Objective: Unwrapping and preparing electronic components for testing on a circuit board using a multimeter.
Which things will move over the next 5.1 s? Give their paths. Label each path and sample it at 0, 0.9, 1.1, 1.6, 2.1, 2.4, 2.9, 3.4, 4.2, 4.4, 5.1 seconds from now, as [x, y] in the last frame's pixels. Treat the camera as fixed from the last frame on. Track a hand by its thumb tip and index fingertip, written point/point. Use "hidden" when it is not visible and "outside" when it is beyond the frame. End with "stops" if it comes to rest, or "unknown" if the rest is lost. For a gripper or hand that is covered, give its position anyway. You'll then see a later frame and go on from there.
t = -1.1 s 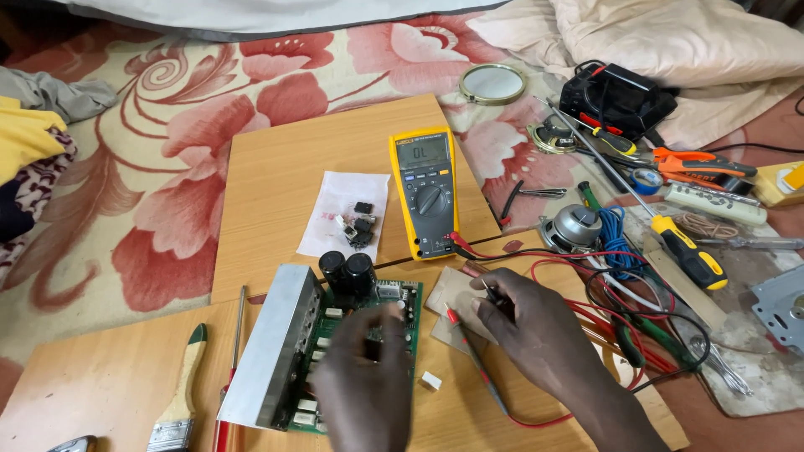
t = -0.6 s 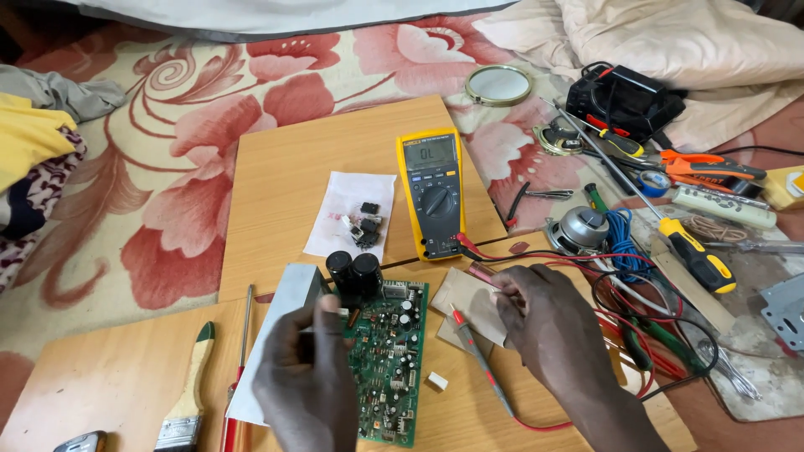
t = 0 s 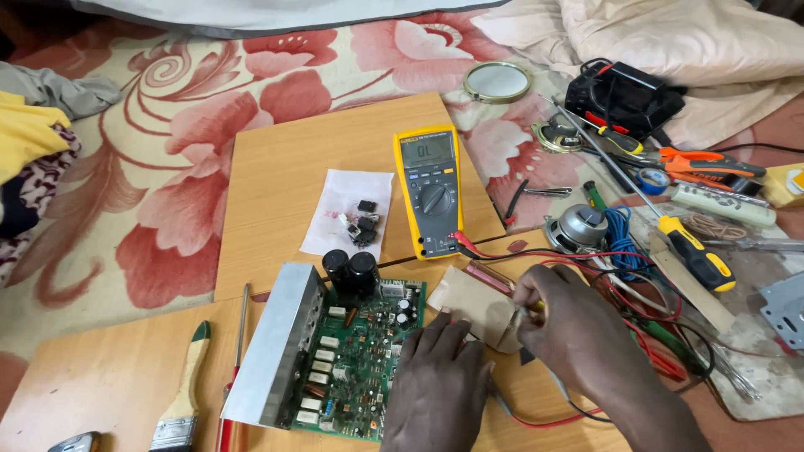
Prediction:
small brown paper envelope: [472, 305] [468, 306] [468, 304] [472, 303] [493, 329] [477, 319] [452, 321] [433, 317] [448, 294] [437, 290] [436, 301]
left hand: [489, 367]/[478, 353] [486, 369]/[473, 349] [486, 368]/[473, 350] [474, 365]/[476, 337] [471, 345]/[460, 287] [449, 354]/[444, 275] [435, 329]/[443, 281] [409, 322]/[424, 286] [406, 342]/[413, 257] [422, 309]/[385, 257] [377, 296]/[407, 286]
right hand: [522, 325]/[523, 309] [504, 326]/[500, 300] [498, 321]/[504, 302] [497, 282]/[493, 282] [494, 305]/[477, 292] [504, 314]/[483, 305] [477, 320]/[455, 306] [465, 326]/[450, 299] [470, 308]/[453, 281] [473, 293]/[457, 275] [468, 309]/[450, 292]

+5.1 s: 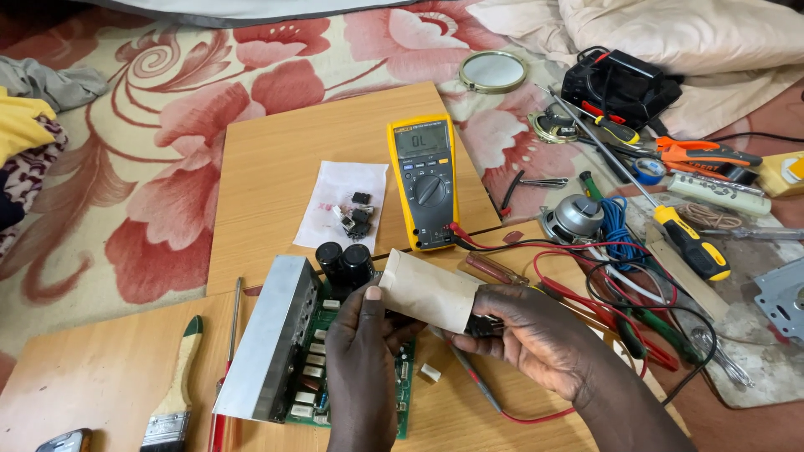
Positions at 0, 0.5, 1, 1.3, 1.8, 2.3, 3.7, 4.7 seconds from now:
small brown paper envelope: [428, 291] [443, 310] [425, 310] [418, 305] [422, 306] [435, 318] [388, 296] [391, 292]
bunch of small electronic components: [484, 326] [486, 336] [480, 318] [485, 304] [498, 288] hidden [458, 318] [475, 325]
left hand: [370, 287]/[400, 277] [423, 356]/[434, 272] [416, 346]/[421, 281] [409, 334]/[407, 277] [419, 336]/[411, 274] [418, 312]/[416, 279] [354, 256]/[364, 242] [339, 249]/[358, 237]
right hand: [462, 300]/[445, 283] [465, 313]/[456, 325] [475, 292]/[467, 295] [501, 278]/[466, 279] [497, 296]/[471, 262] [473, 282]/[444, 296] [466, 287]/[454, 289] [457, 297]/[445, 292]

